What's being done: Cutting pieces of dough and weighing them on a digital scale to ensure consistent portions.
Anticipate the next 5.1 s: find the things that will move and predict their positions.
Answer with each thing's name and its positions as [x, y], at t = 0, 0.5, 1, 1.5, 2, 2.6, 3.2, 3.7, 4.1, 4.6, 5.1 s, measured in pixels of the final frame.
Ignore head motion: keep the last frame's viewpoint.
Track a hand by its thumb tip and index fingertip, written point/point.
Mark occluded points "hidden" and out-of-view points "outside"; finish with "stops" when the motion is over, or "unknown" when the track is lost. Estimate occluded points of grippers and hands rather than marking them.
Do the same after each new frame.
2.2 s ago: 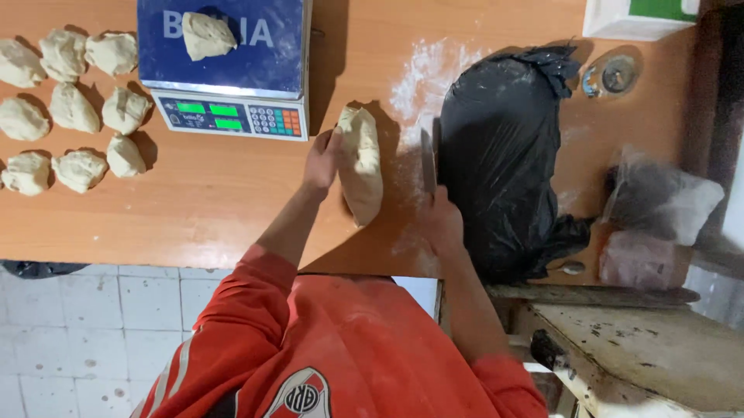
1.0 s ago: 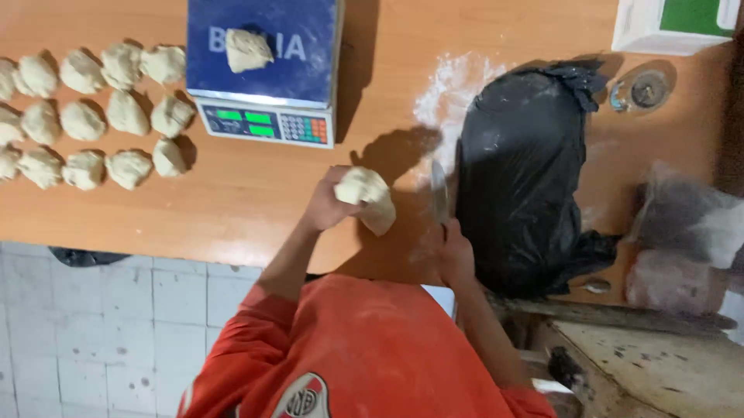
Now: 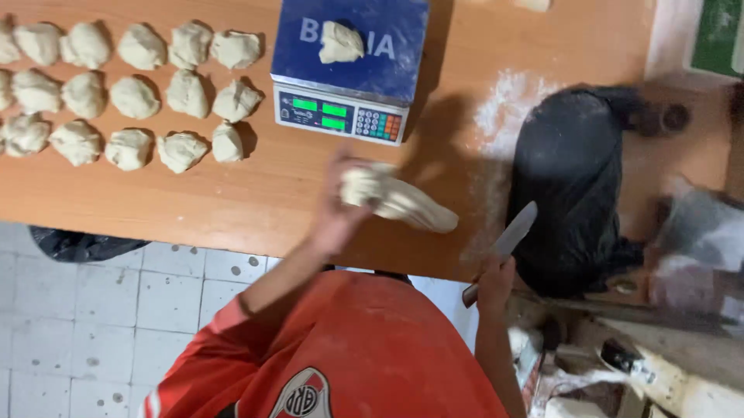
kitchen knife: [506, 244] [460, 253] [430, 220] [352, 199] [338, 211] [329, 218] [398, 238] [430, 230] [388, 210] [349, 220] [326, 205]
long strip of dough: [395, 197] [412, 196] [397, 198] [419, 200] [413, 195] [416, 198] [409, 196] [409, 196] [405, 205] [409, 196] [407, 186]
small dough scrap: hidden hidden hidden hidden hidden [307, 199] [398, 82] hidden hidden hidden hidden
left hand: [376, 208]/[366, 169] [347, 197]/[352, 167] [319, 213]/[325, 177] [330, 209]/[332, 194] [321, 214]/[317, 181] [311, 207]/[313, 198] [404, 95]/[396, 61] [347, 111]/[331, 83] [320, 208]/[326, 190] [323, 199]/[323, 187] [311, 195]/[313, 188]
right hand: [496, 256]/[493, 260] [448, 268]/[448, 266] [424, 241]/[427, 236] [352, 221]/[362, 223] [339, 241]/[348, 239] [333, 246]/[339, 240] [388, 257]/[395, 261] [421, 251]/[425, 258] [388, 232]/[396, 233] [343, 240]/[352, 240] [328, 236]/[333, 230]

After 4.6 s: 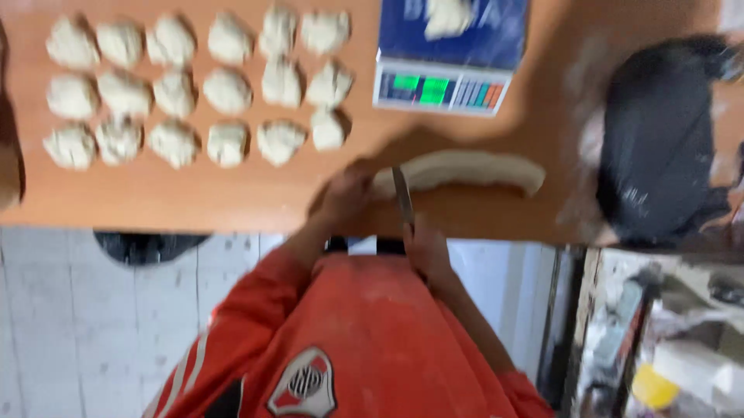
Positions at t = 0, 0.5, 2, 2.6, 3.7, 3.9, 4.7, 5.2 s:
kitchen knife: [405, 203] [371, 194] [472, 185] [424, 194] [461, 204] [488, 212] [476, 118] [490, 87]
long strip of dough: [453, 167] [452, 157] [449, 168] [456, 164] [470, 166] stops
left hand: [370, 188]/[368, 176] [360, 186]/[361, 178] [375, 191]/[374, 171] [374, 187]/[379, 174] [441, 23]/outside [444, 13]/outside [400, 108]/[392, 99] [416, 123]/[419, 118]
right hand: [403, 224]/[411, 223] [380, 224]/[383, 217] [470, 206]/[475, 209] [421, 220]/[429, 222] [456, 228]/[457, 235] [481, 234]/[481, 240] [474, 140]/[469, 144] [487, 113]/[484, 117]

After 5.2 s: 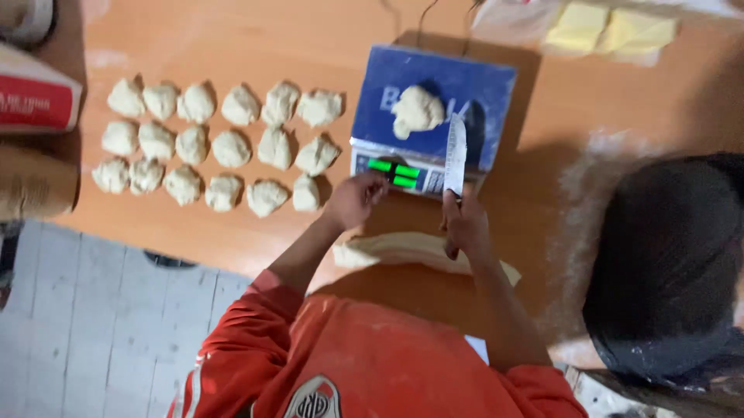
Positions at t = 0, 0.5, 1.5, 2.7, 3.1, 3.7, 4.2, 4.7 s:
kitchen knife: [455, 168] [377, 226] [393, 252] [454, 156] [412, 142] [370, 138] [427, 224] [378, 210]
long strip of dough: [424, 248] [423, 237] [407, 244] stops
dough portion: [417, 110] [417, 110] [417, 110] [417, 110] [396, 109] [351, 109] [138, 174] [100, 195]
left hand: [378, 194]/[384, 188] [341, 243]/[346, 233] [375, 122]/[371, 98] [323, 159]/[329, 155] [344, 112]/[355, 102] [321, 112]/[352, 107] [168, 193]/[174, 157] [135, 190]/[109, 183]
right hand: [447, 194]/[448, 196] [376, 251]/[382, 251] [385, 278]/[389, 282] [446, 180]/[443, 182] [398, 169]/[406, 168] [368, 175]/[376, 166] [420, 248]/[430, 246] [369, 234]/[381, 235]

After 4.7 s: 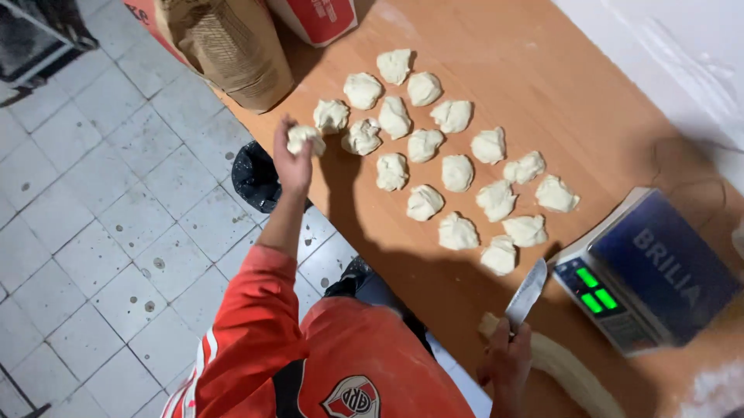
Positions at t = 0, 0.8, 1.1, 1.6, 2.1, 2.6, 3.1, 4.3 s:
kitchen knife: [522, 302] [517, 350] [486, 327] [475, 308] [521, 318] [554, 402] [536, 381] [486, 303]
long strip of dough: [558, 362] [558, 362] [567, 364] [574, 371] [574, 371] [574, 371] [563, 357] [564, 350]
dough portion: [305, 140] [307, 175] stops
dough portion: hidden hidden hidden [470, 304] [478, 257] [628, 213] stops
left hand: [309, 140]/[291, 119] [458, 319]/[472, 305] [476, 322]/[493, 307] [450, 292]/[440, 281] [492, 244]/[506, 252] [607, 285]/[623, 269] [501, 313]/[512, 290] [488, 310]/[491, 302]
right hand: [504, 319]/[506, 321] [500, 369]/[506, 378] [476, 362]/[486, 359] [465, 346]/[470, 341] [496, 348]/[505, 340] [532, 411]/outside [517, 400]/[519, 408] [479, 337]/[491, 331]

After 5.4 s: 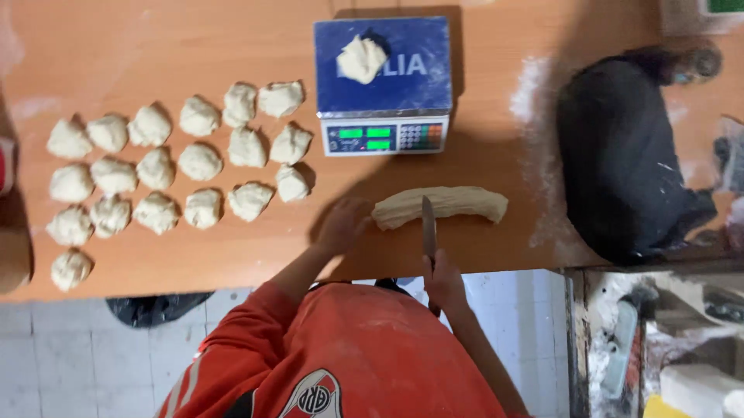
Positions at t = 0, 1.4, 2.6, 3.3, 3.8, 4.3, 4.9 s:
kitchen knife: [429, 235] [417, 200] [427, 131] [438, 232] [438, 212] [451, 213] [442, 214]
left hand: [365, 215]/[364, 201] [376, 82]/[359, 67] [341, 135]/[333, 125] [392, 236]/[404, 215] [359, 105]/[343, 89] [342, 156]/[335, 130] [373, 197]/[361, 170]
right hand: [424, 257]/[432, 264] [412, 223]/[420, 225] [426, 166]/[438, 163] [434, 257]/[440, 259] [431, 237]/[437, 238] [444, 235]/[451, 239] [438, 237]/[444, 237]

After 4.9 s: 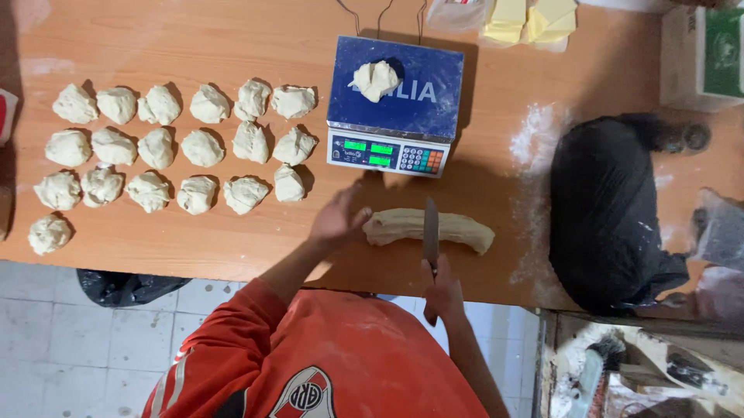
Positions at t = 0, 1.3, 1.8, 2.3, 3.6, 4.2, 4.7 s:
kitchen knife: [430, 240] [400, 214] [418, 208] [413, 226] [445, 227] [445, 251] [434, 245]
long strip of dough: [428, 226] [428, 226] [428, 226] [451, 219] [443, 229] [449, 229] [445, 233]
dough portion: [374, 80] [162, 206] [105, 237] stops
left hand: [367, 214]/[360, 187] [167, 205]/[154, 197] [191, 201]/[177, 193] [403, 229]/[403, 209] [396, 101]/[365, 52] [412, 234]/[414, 215] [398, 228]/[402, 221]
right hand: [424, 262]/[429, 263] [400, 235]/[408, 240] [415, 229]/[424, 229] [421, 256]/[427, 254] [434, 256]/[442, 260] [431, 275]/[440, 284] [430, 266]/[437, 272]

